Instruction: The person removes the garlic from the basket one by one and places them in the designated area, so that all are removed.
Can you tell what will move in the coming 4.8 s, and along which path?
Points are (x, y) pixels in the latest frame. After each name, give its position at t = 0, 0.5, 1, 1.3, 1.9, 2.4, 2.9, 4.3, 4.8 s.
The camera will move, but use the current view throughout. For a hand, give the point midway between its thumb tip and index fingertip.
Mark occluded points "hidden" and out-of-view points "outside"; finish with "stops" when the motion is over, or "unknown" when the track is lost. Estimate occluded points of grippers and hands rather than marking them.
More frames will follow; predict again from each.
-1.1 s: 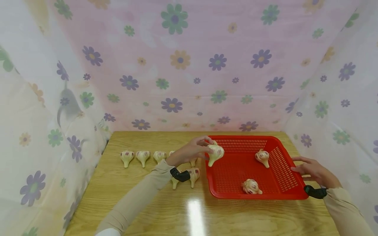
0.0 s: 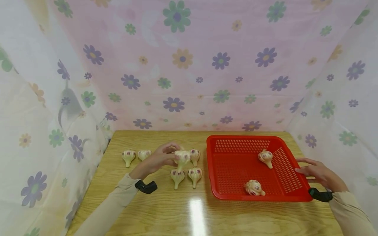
white garlic bulb with purple marks: (182, 159) (171, 163) (165, 168) (163, 170) (160, 174) (160, 175) stops
left hand: (183, 154) (171, 158) (164, 163) (162, 165) (160, 168) (161, 171) (161, 172) (158, 162) (172, 155)

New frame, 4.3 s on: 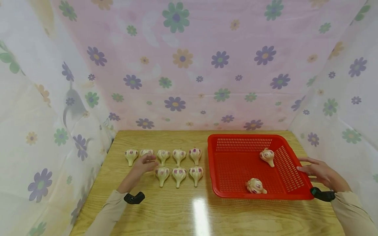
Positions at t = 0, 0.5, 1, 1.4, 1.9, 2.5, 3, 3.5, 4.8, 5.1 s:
white garlic bulb with purple marks: (255, 186) (255, 186) (255, 186) (255, 186) (255, 186) (255, 186) (255, 186) (256, 187) (257, 182) (258, 176)
left hand: (160, 160) (173, 154) (195, 149) (215, 150) (233, 154) (251, 165) (260, 172) (264, 181) (264, 179) (262, 172)

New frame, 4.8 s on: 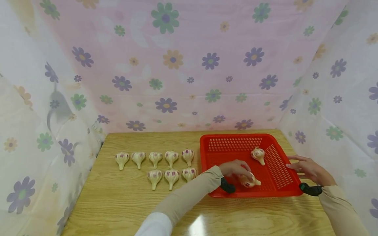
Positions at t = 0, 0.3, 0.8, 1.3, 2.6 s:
white garlic bulb with purple marks: (249, 180) (250, 174) (246, 165) (236, 159) (202, 160)
left hand: (255, 177) (254, 170) (249, 161) (238, 156) (203, 156)

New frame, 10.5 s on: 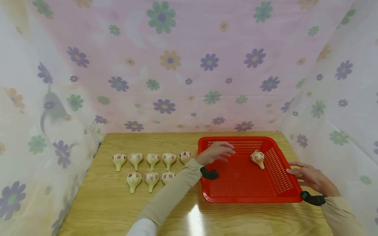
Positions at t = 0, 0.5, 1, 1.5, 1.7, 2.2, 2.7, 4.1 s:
white garlic bulb with purple marks: (258, 158) (258, 158) (258, 158) (258, 158) (259, 158) (266, 164) (268, 163) (242, 160)
left hand: (238, 151) (249, 153) (254, 153) (260, 155) (262, 156) (272, 159) (274, 157) (249, 154)

